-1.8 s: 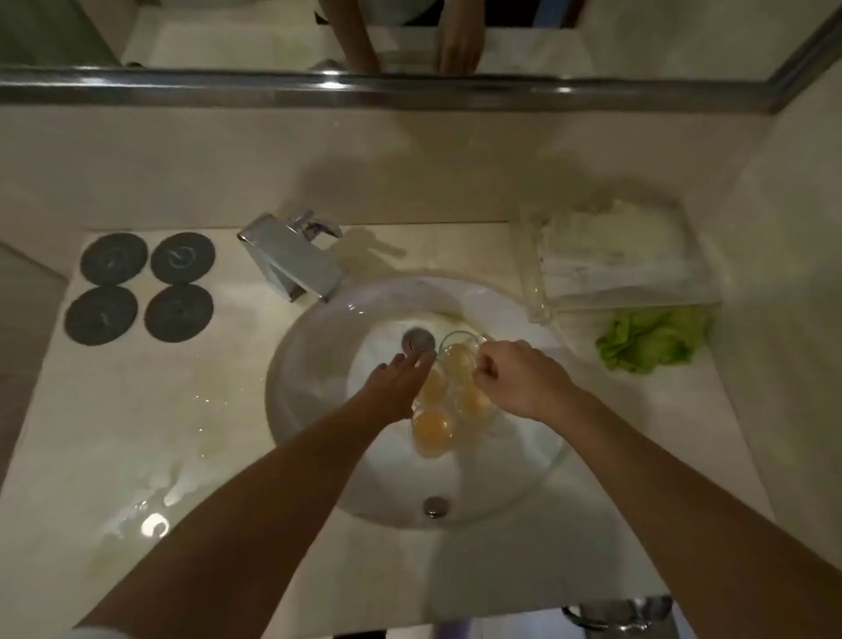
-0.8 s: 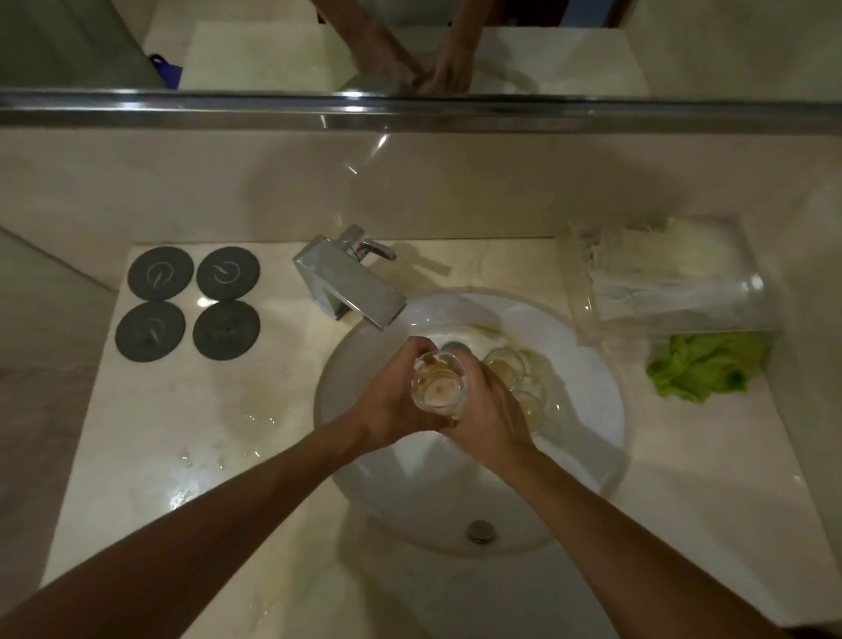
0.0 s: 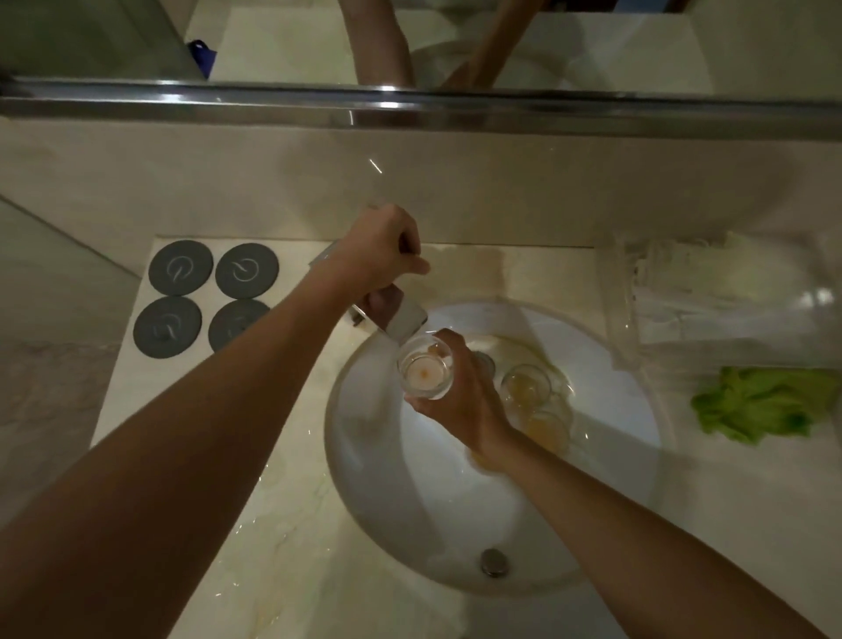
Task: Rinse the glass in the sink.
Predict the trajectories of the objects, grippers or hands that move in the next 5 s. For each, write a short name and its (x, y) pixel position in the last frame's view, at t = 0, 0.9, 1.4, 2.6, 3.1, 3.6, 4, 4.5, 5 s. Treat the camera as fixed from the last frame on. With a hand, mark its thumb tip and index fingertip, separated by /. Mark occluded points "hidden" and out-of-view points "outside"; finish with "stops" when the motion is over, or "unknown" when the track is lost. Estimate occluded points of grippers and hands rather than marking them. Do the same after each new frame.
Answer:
clear drinking glass: (426, 368) (418, 356) (421, 361) (429, 362) (410, 361) (408, 353) (427, 365) (419, 348) (424, 349)
left hand: (423, 263)/(411, 252) (400, 364)/(376, 338) (394, 367)/(409, 342) (427, 375)/(444, 353) (401, 354)/(407, 331) (403, 341)/(403, 325) (416, 376)/(421, 328) (423, 369)/(424, 339) (424, 353)/(428, 327)
right hand: (406, 396)/(431, 336) (396, 384)/(431, 322) (398, 394)/(432, 333) (398, 389)/(435, 336) (417, 366)/(410, 340) (404, 367)/(391, 353) (437, 341)/(449, 363) (424, 359)/(420, 368) (447, 352)/(433, 353)

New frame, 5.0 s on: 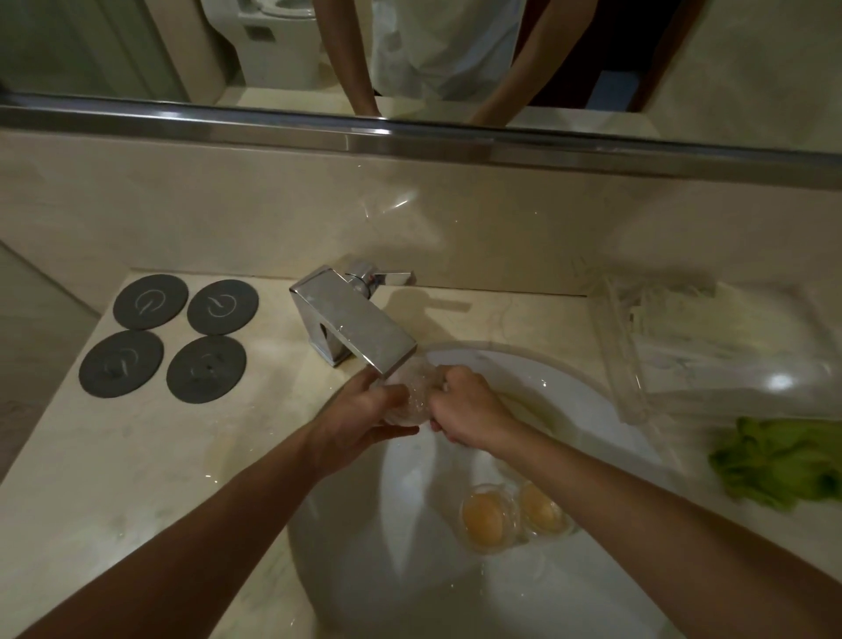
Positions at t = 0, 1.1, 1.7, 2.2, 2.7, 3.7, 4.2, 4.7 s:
clear drinking glass: (410, 391) (421, 377) (419, 396) (420, 408) (413, 441) (389, 396) (384, 408) (401, 405)
left hand: (410, 395)/(416, 367) (419, 387)/(422, 369) (415, 420)/(436, 380) (397, 391)/(400, 387) (396, 394)/(406, 416) (405, 419)/(377, 378) (412, 444)/(387, 387) (420, 448)/(399, 377)
right hand: (436, 395)/(420, 397) (414, 390)/(418, 381) (389, 440)/(424, 365) (389, 451)/(425, 382) (392, 460)/(402, 441) (413, 357)/(382, 380) (400, 385)/(394, 384) (367, 429)/(398, 377)

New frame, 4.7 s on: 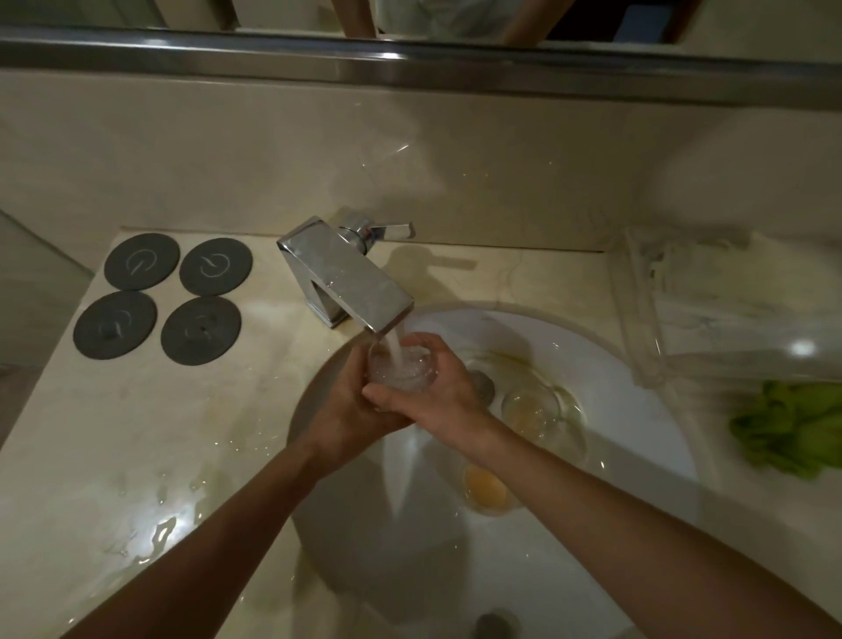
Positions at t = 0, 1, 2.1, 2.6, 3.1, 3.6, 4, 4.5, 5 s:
clear drinking glass: (401, 368) (411, 376) (421, 385) (410, 377) (415, 385) (400, 370) (395, 407) (396, 367) (382, 414)
left hand: (421, 411)/(399, 338) (436, 444)/(433, 429) (399, 385)/(398, 369) (382, 366)/(387, 374) (387, 372)/(391, 382) (390, 375)/(376, 348) (372, 349)/(387, 367) (309, 424)/(326, 422) (245, 457)/(265, 461)
right hand: (365, 391)/(398, 339) (406, 408)/(408, 359) (396, 425)/(412, 365) (380, 411)/(403, 350) (398, 428)/(400, 364) (346, 404)/(403, 340) (373, 369)/(387, 377) (420, 325)/(402, 350) (409, 377)/(355, 420)

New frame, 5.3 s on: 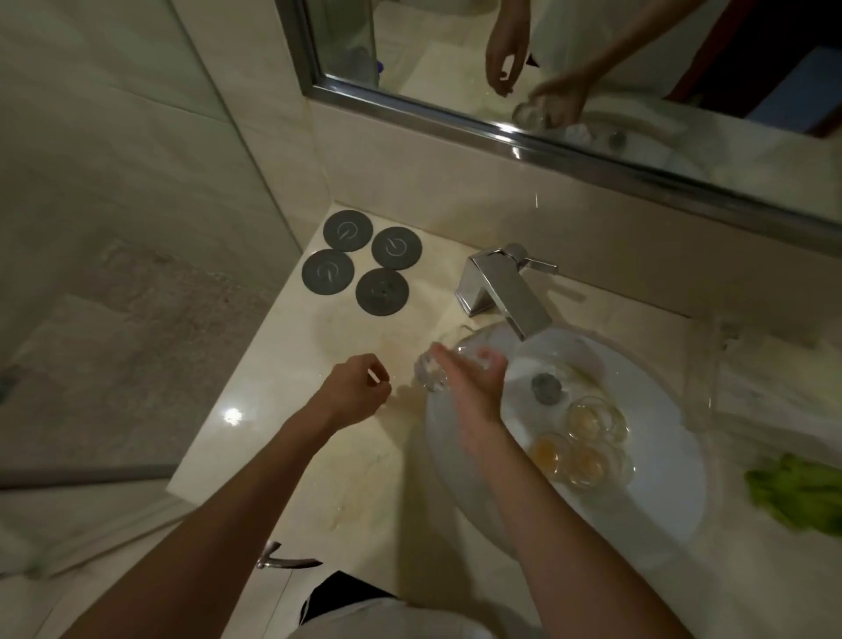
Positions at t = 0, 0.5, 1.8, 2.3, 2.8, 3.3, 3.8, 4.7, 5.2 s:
clear drinking glass: (445, 365) (404, 345) stops
clear drinking glass: (546, 456) (546, 456) (550, 441) (520, 363) (508, 361) (515, 359) stops
left hand: (385, 383)/(385, 382) (376, 377)/(370, 377) (556, 468)/(541, 419) (541, 376)/(525, 340) (462, 361)/(476, 364) (464, 357)/(472, 355) (473, 370)/(477, 359) (513, 353)/(512, 350) (518, 359)/(516, 344)
right hand: (433, 345)/(469, 347) (381, 373)/(414, 320) (571, 467)/(575, 418) (508, 380)/(532, 345) (489, 376)/(516, 347) (488, 372)/(531, 339) (493, 361)/(527, 354) (498, 367)/(533, 337) (495, 369)/(526, 335)

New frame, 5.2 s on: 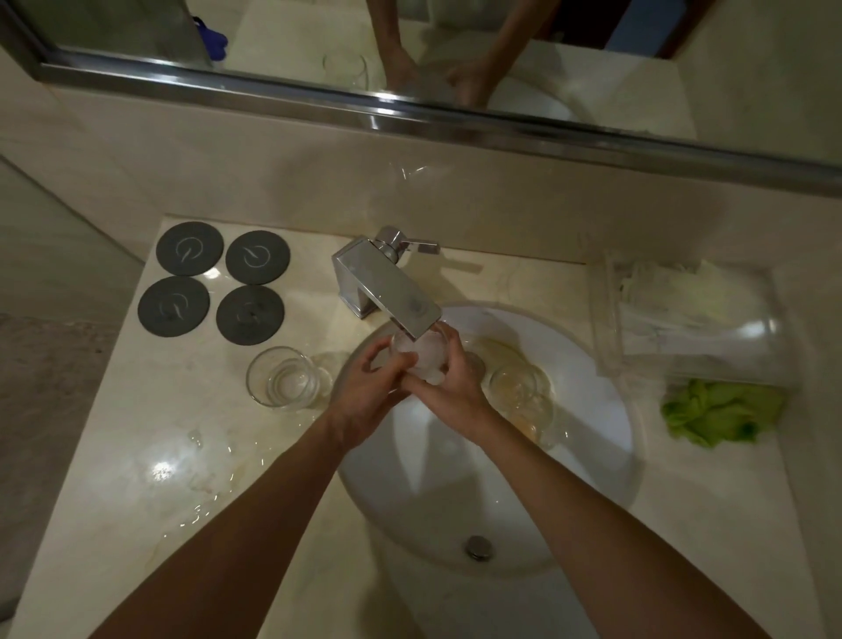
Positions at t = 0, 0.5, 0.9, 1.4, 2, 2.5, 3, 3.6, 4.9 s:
clear drinking glass: (420, 352) (420, 358) (411, 351) (411, 349) (416, 372) (416, 352) (423, 363) stops
left hand: (418, 358)/(415, 340) (417, 369)/(409, 340) (409, 365)/(391, 342) (408, 357)/(399, 336) (396, 351)/(399, 337) (431, 376)/(435, 360) (408, 362)/(411, 341) (401, 349)/(406, 332) (407, 354)/(422, 334)
right hand: (397, 376)/(424, 328) (418, 338)/(417, 327) (409, 375)/(403, 382) (409, 354)/(402, 362) (418, 374)/(419, 374) (413, 347)/(413, 342) (421, 358)/(418, 345) (420, 354)/(419, 352) (421, 353)/(422, 353)

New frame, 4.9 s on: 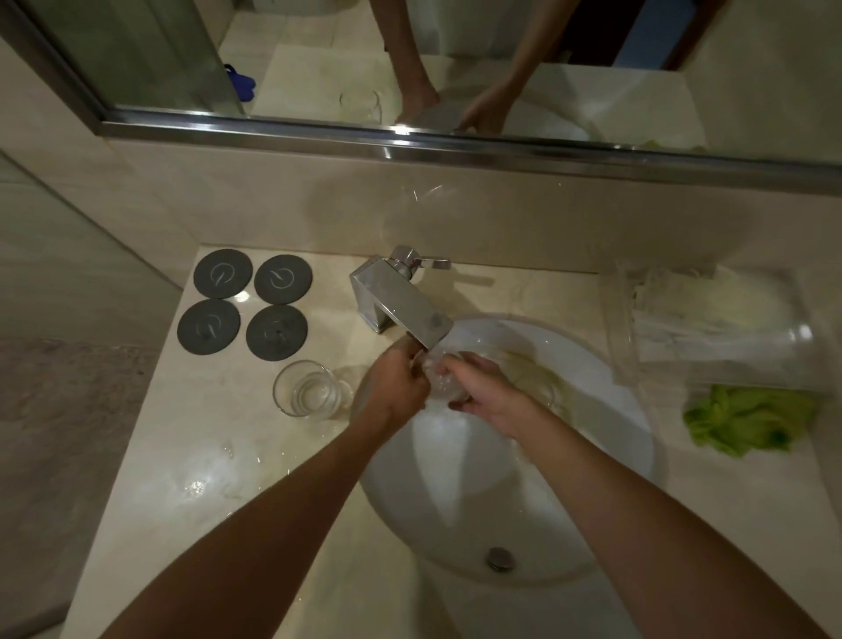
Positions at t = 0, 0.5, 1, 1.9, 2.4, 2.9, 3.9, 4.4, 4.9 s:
clear drinking glass: (443, 375) (439, 369) (437, 365) (434, 365) (423, 357) (420, 369) (268, 483) (216, 486) (220, 484)
left hand: (422, 365)/(436, 346) (459, 404)/(440, 342) (449, 400)/(445, 343) (438, 377)/(418, 356) (430, 366)/(405, 340) (436, 379)/(408, 360) (292, 527)/(275, 477) (214, 522)/(211, 475) (318, 450)/(331, 417)
right hand: (436, 364)/(437, 365) (444, 387)/(435, 376) (451, 389)/(446, 386) (451, 340)/(438, 363) (434, 325)/(419, 341) (439, 342)/(421, 365) (248, 526)/(270, 440) (224, 520)/(212, 447) (387, 444)/(382, 434)

